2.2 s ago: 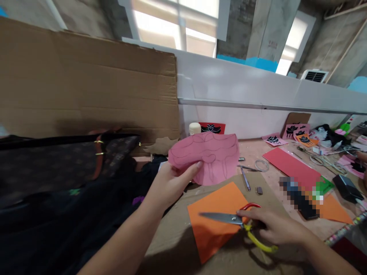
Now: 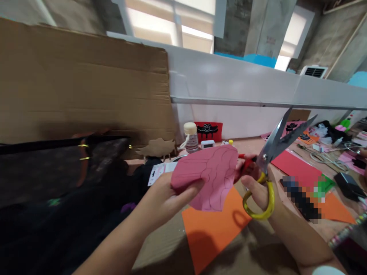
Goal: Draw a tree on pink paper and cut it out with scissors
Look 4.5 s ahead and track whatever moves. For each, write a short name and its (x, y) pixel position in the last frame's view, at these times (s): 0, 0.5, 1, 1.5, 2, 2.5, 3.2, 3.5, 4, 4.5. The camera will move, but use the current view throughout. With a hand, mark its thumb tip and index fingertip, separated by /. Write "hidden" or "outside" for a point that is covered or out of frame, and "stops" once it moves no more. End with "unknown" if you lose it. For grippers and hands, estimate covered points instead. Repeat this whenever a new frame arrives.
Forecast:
pink paper with drawing: (208, 176) (211, 179) (189, 160) (163, 145) (167, 144) (167, 144) (169, 144) (167, 143) (166, 142) hidden
scissors with red and yellow handles: (264, 163) (270, 163) (242, 172) (218, 195) (209, 199) stops
left hand: (203, 179)/(205, 184) (204, 181)/(208, 186) (187, 166)/(191, 162) (161, 161)/(158, 182) (168, 159)/(165, 175) (167, 159)/(166, 175) (168, 159)/(167, 174) (167, 159)/(166, 173) (167, 158)/(165, 169) unknown
right hand: (240, 176)/(245, 159) (246, 166)/(247, 159) (237, 186)/(226, 171) (215, 213)/(212, 194) (211, 220)/(210, 197) (213, 216)/(210, 197) stops

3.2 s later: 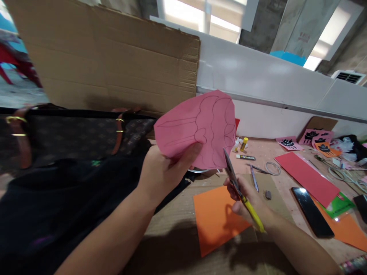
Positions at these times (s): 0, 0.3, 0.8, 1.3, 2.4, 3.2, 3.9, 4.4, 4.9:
pink paper with drawing: (199, 130) (197, 129) (197, 128) hidden (204, 132) (230, 151) stops
scissors with red and yellow handles: (239, 189) (239, 189) (239, 189) (238, 189) (239, 188) (251, 203) stops
right hand: (232, 209)/(224, 189) (232, 209)/(225, 189) (231, 208)/(225, 189) (231, 207)/(225, 189) (232, 204)/(227, 190) (247, 219)/(236, 203) (246, 218)/(237, 205) (246, 216)/(237, 206) (248, 215)/(238, 206)

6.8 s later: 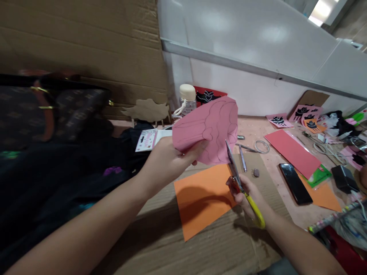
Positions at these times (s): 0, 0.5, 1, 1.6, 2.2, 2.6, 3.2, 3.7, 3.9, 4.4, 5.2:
pink paper with drawing: (208, 131) (207, 131) (207, 129) (208, 130) (207, 130) (207, 129) (207, 130) (208, 136) (208, 138) (212, 142) (212, 142)
left hand: (207, 142)/(198, 156) (207, 142)/(198, 156) (208, 142)/(201, 153) (207, 142)/(200, 153) (207, 143)/(200, 154) (207, 144)/(200, 154) (208, 144)/(202, 152) (205, 142)/(204, 147) (207, 145)/(205, 151) (210, 148)/(203, 158) (208, 149)/(202, 158)
right hand: (234, 199)/(226, 187) (232, 199)/(226, 187) (233, 199)/(226, 187) (234, 197)/(227, 186) (233, 196)/(228, 186) (229, 196)/(228, 185) (230, 195)/(228, 186) (231, 194)/(225, 188) (229, 195)/(225, 187) (242, 195)/(228, 184) (239, 193)/(229, 184)

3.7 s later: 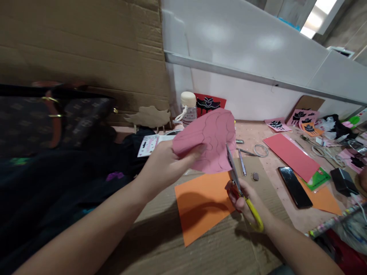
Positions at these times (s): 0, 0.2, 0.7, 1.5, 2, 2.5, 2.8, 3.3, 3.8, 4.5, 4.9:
pink paper with drawing: (208, 141) (208, 143) (212, 146) (212, 147) (210, 149) (210, 149) (211, 151) (212, 153) (212, 155) (211, 157) (212, 158)
left hand: (205, 147)/(204, 151) (207, 149)/(205, 155) (209, 152)/(204, 162) (208, 153)/(202, 162) (205, 150)/(202, 154) (203, 151)/(199, 159) (204, 151)/(199, 160) (207, 152)/(205, 158) (204, 151)/(199, 161) (205, 150)/(199, 159) (206, 152)/(197, 163)
right hand: (230, 197)/(225, 192) (229, 198)/(225, 191) (241, 198)/(228, 188) (238, 196)/(229, 188) (235, 199)/(227, 189) (238, 199)/(228, 189) (239, 200)/(228, 189) (240, 199)/(229, 189) (240, 199)/(228, 189) stops

